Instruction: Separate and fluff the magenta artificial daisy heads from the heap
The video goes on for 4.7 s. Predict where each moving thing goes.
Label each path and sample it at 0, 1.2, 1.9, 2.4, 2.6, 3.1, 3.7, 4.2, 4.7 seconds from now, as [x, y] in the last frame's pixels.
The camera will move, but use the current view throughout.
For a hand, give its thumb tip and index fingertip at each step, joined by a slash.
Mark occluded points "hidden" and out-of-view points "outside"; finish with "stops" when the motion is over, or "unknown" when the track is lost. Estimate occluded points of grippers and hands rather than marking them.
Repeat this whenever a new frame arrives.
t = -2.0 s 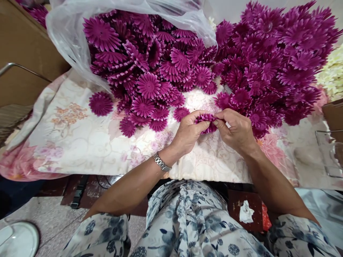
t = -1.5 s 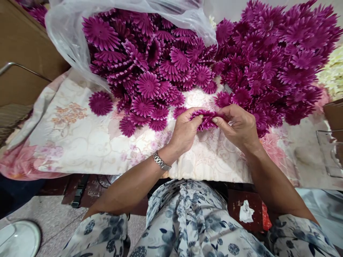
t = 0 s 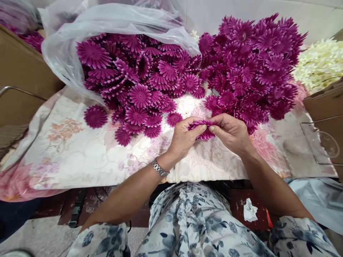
right hand: [208, 128]/[207, 124] [204, 131]/[204, 122] [251, 107]/[256, 100] [212, 129]/[209, 126] [205, 131]/[207, 126] [211, 128]/[210, 130] [212, 126]/[208, 123] stops

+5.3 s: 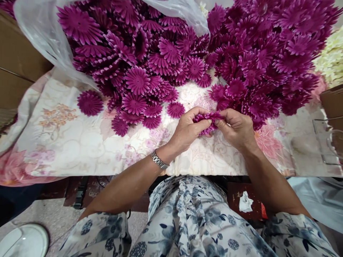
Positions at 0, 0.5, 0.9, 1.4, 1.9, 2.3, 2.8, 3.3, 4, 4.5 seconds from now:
magenta daisy head: [215, 118] [219, 122] [230, 116] hidden hidden hidden hidden hidden hidden hidden
magenta daisy head: hidden hidden hidden hidden [218, 120] [228, 112] hidden hidden hidden hidden
left hand: [213, 122]/[211, 116] [207, 115]/[205, 115] [208, 115]/[205, 115] [216, 116]/[210, 118] [215, 116]/[210, 117] [206, 113]/[202, 118] [212, 117]/[210, 121] [209, 114]/[205, 117] [215, 119]/[212, 121] [212, 119]/[213, 122]
right hand: [215, 120]/[213, 119] [219, 118]/[218, 115] [230, 111]/[228, 113] [211, 121]/[219, 122] [221, 117]/[215, 114] [240, 108]/[236, 105] [210, 121]/[212, 123] [255, 107]/[247, 101] [213, 128]/[213, 123] [214, 126]/[212, 125]

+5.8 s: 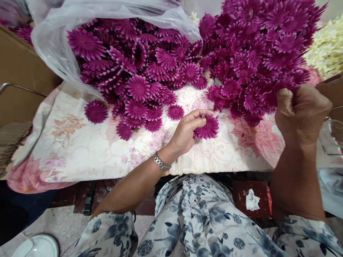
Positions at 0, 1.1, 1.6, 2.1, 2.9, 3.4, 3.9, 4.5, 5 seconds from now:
stack of magenta daisy heads: [207, 127] [207, 124] [210, 125] [208, 123] [201, 124] [201, 129] [202, 125] [199, 129] [203, 125]
left hand: [208, 122]/[212, 116] [210, 118]/[206, 120] [215, 123]/[210, 120] [208, 120]/[204, 120] [206, 126]/[205, 113] [199, 103]/[210, 106] [202, 112]/[207, 106] [196, 105]/[208, 104] [203, 113]/[209, 105]
right hand: [274, 93]/[270, 99] [251, 101]/[268, 83] [214, 123]/[211, 125] [257, 99]/[275, 78] [273, 90]/[291, 71] [201, 124]/[199, 120] [220, 113]/[210, 106] [195, 127]/[194, 120] [207, 117]/[199, 113]

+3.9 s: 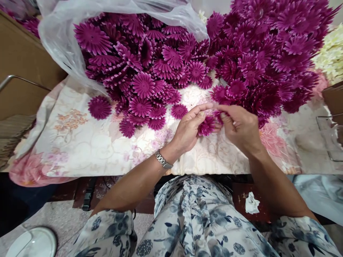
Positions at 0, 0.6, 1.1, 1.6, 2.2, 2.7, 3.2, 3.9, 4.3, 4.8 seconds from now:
stack of magenta daisy heads: [144, 84] [144, 84] [144, 84] [144, 84] [144, 84] [144, 84] [144, 84] [155, 93] [200, 137] [199, 128]
left hand: [208, 112]/[213, 106] [202, 104]/[214, 104] [209, 113]/[215, 105] [203, 106]/[212, 103] [208, 104]/[213, 107] [214, 120]/[218, 123] unknown
right hand: [225, 114]/[216, 107] [199, 127]/[199, 120] [212, 117]/[204, 113] [248, 95]/[269, 73] [281, 77]/[292, 60] [272, 95]/[270, 91] [181, 102]/[178, 98] [158, 87]/[154, 79] [205, 128]/[199, 121] outside

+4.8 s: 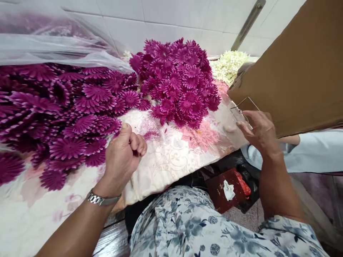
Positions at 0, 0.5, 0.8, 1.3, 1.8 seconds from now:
stack of magenta daisy heads: [135, 150] [134, 143] [143, 142] [142, 138] [132, 136]
left hand: [126, 122]/[133, 147] [129, 121]/[137, 143] [133, 123]/[149, 134] [129, 122]/[147, 126] [122, 124]/[133, 128]
right hand: [237, 122]/[240, 115] [231, 129]/[230, 130] [229, 130]/[231, 128] [203, 130]/[198, 130] [140, 165]/[127, 149]

